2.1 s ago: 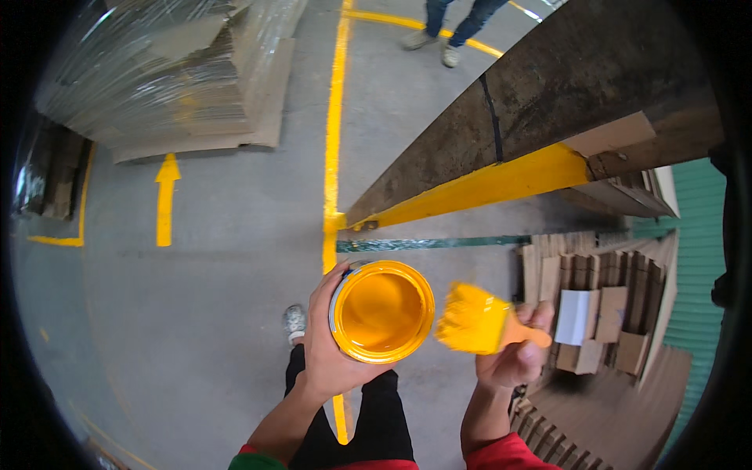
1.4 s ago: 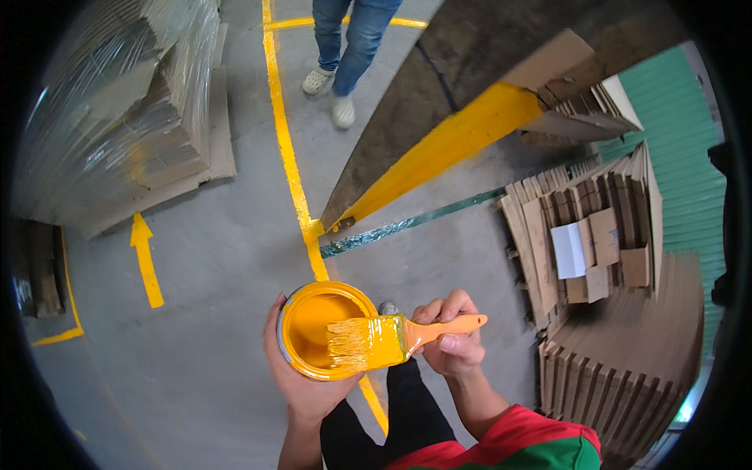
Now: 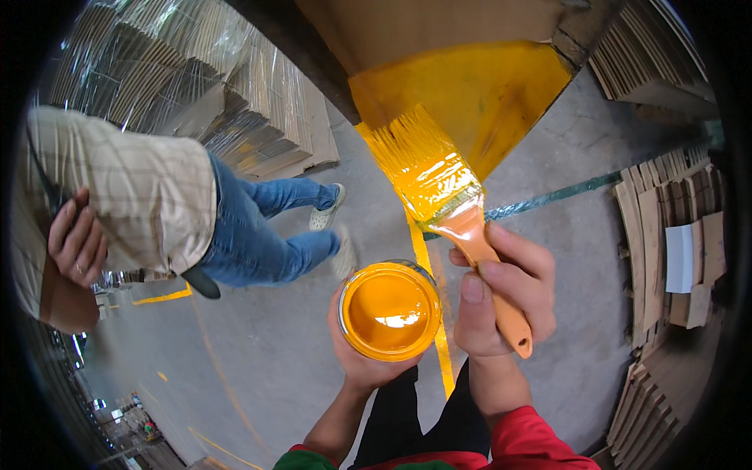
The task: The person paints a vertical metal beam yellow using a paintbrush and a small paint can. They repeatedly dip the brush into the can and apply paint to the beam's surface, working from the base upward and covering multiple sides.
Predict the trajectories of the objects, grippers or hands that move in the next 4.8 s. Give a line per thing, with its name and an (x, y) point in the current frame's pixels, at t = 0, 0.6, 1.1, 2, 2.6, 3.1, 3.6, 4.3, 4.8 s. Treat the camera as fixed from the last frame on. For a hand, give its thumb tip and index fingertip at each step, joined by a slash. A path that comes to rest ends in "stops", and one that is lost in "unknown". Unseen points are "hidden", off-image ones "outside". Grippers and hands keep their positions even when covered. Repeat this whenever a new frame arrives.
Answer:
small can of yellow paint: (390, 310) (379, 294) (375, 255) (277, 196) (265, 137) (266, 134) (267, 135) (270, 146) (284, 154)
orange-handled paintbrush: (452, 220) (419, 201) (459, 166) (367, 211) (254, 164) (250, 153) (247, 154) (246, 171) (255, 196)
left hand: (431, 351)/(344, 282) (421, 333)/(338, 267) (411, 297)/(335, 236) (288, 232)/(263, 164) (256, 174)/(270, 110) (253, 167)/(272, 106) (253, 168)/(273, 108) (254, 177)/(279, 118) (266, 190)/(296, 119)
right hand: (449, 281)/(471, 267) (426, 266)/(444, 250) (460, 217)/(477, 199) (357, 229)/(365, 224) (247, 188)/(267, 176) (244, 172)/(257, 164) (243, 174)/(255, 165) (236, 197)/(246, 186) (231, 217)/(245, 219)

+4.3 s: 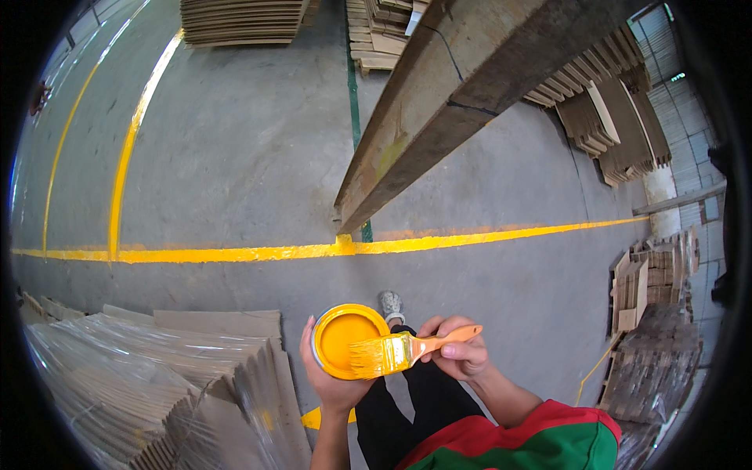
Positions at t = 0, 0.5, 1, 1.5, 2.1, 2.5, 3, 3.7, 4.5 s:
small can of yellow paint: (350, 341) (392, 304) (423, 261) (408, 252) (400, 258) (416, 254) (426, 240) (396, 228) (398, 232)
orange-handled paintbrush: (411, 349) (462, 314) (487, 266) (466, 258) (478, 291) (495, 270) (493, 267) (450, 253) (471, 245)
left hand: (386, 362)/(314, 326) (421, 331)/(358, 282) (444, 297)/(388, 232) (420, 295)/(383, 212) (412, 308)/(377, 214) (432, 304)/(394, 218) (441, 286)/(401, 201) (412, 275)/(369, 185) (413, 279)/(370, 189)
right hand: (447, 352)/(441, 336) (484, 337)/(490, 315) (491, 295)/(514, 269) (481, 295)/(497, 274) (495, 334)/(500, 327) (507, 300)/(516, 282) (503, 301)/(525, 283) (490, 259)/(480, 269) (486, 273)/(513, 254)

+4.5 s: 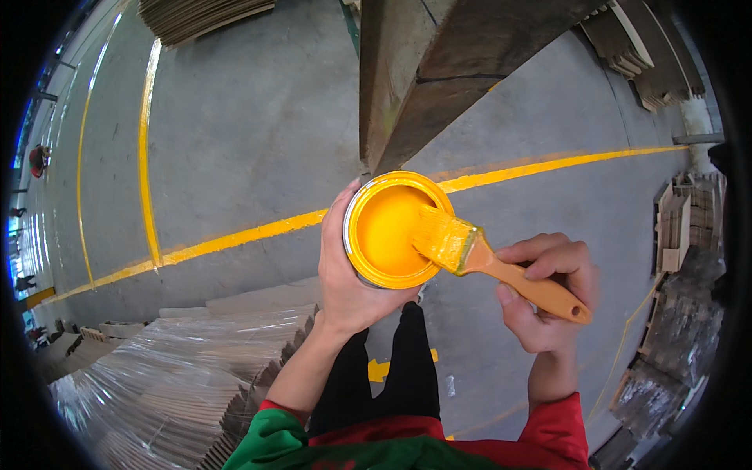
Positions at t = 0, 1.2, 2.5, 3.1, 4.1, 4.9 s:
small can of yellow paint: (398, 230) (390, 240) (321, 245) (321, 245) (321, 247) (310, 250)
orange-handled paintbrush: (479, 255) (516, 248) (455, 158) (454, 154) (476, 183) (472, 167)
left hand: (424, 276)/(354, 190) (419, 282)/(354, 205) (359, 283)/(281, 215) (358, 283)/(284, 216) (359, 284)/(284, 219) (348, 285)/(272, 222)
right hand: (497, 289)/(531, 271) (513, 303)/(538, 283) (436, 213)/(470, 208) (438, 212)/(471, 207) (446, 235)/(479, 230) (415, 214)/(472, 213)

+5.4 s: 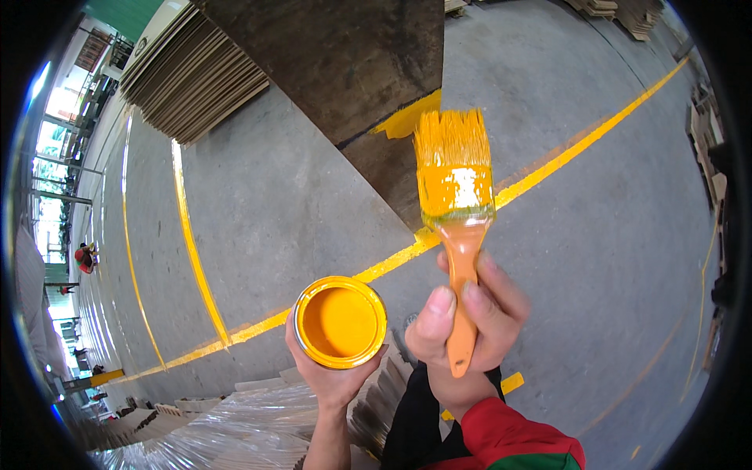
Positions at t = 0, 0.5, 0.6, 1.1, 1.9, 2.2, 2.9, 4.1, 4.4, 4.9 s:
orange-handled paintbrush: (459, 228) (425, 250) (446, 238) (440, 245) (379, 257) (442, 229) (383, 264) (440, 225) (406, 252) (413, 252)
right hand: (415, 294)/(457, 288) (397, 316)/(431, 311) (407, 307)/(444, 303) (410, 314)/(445, 309) (376, 321)/(401, 315) (409, 301)/(442, 299) (375, 325)/(396, 324) (405, 296)/(437, 293) (386, 317)/(413, 316) (383, 321)/(411, 315)

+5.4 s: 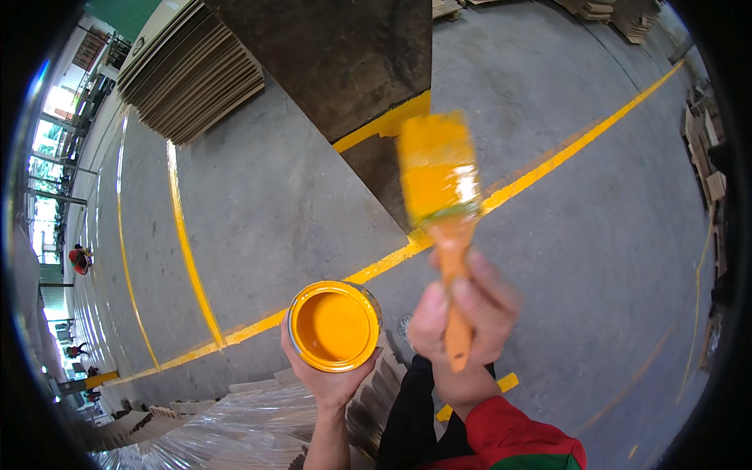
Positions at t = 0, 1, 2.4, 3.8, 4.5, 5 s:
orange-handled paintbrush: (448, 223) (436, 212) (426, 214) (411, 243) (477, 208) (457, 216)
right hand: (412, 294)/(452, 283) (410, 282)/(437, 275) (396, 289)/(431, 276) (380, 316)/(415, 304) (442, 265)/(483, 259) (424, 279)/(459, 272)

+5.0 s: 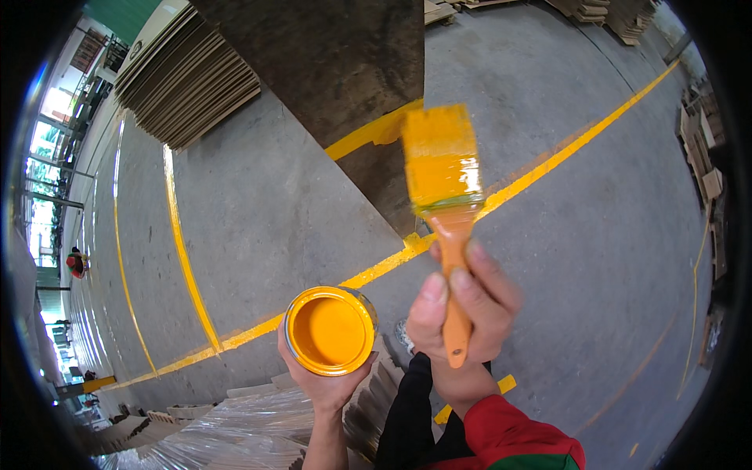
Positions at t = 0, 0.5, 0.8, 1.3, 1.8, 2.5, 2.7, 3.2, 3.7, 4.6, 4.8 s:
small can of yellow paint: (329, 331) (330, 330) (328, 331) (330, 330) (330, 334) (453, 276) (467, 258) (470, 253) (438, 275) (399, 285) (406, 292)
orange-handled paintbrush: (450, 217) (465, 206) (433, 219) (428, 230) (408, 271) (576, 167) (580, 159) (560, 156) (540, 172) (440, 232) (454, 201)
right hand: (419, 280)/(452, 273) (434, 269)/(467, 262) (419, 283)/(444, 276) (402, 294)/(436, 286) (406, 331)/(427, 322) (588, 188)/(589, 178) (592, 176)/(591, 166) (579, 167)/(576, 155) (572, 182)/(568, 161) (451, 232)/(438, 239) (460, 196)/(443, 207)

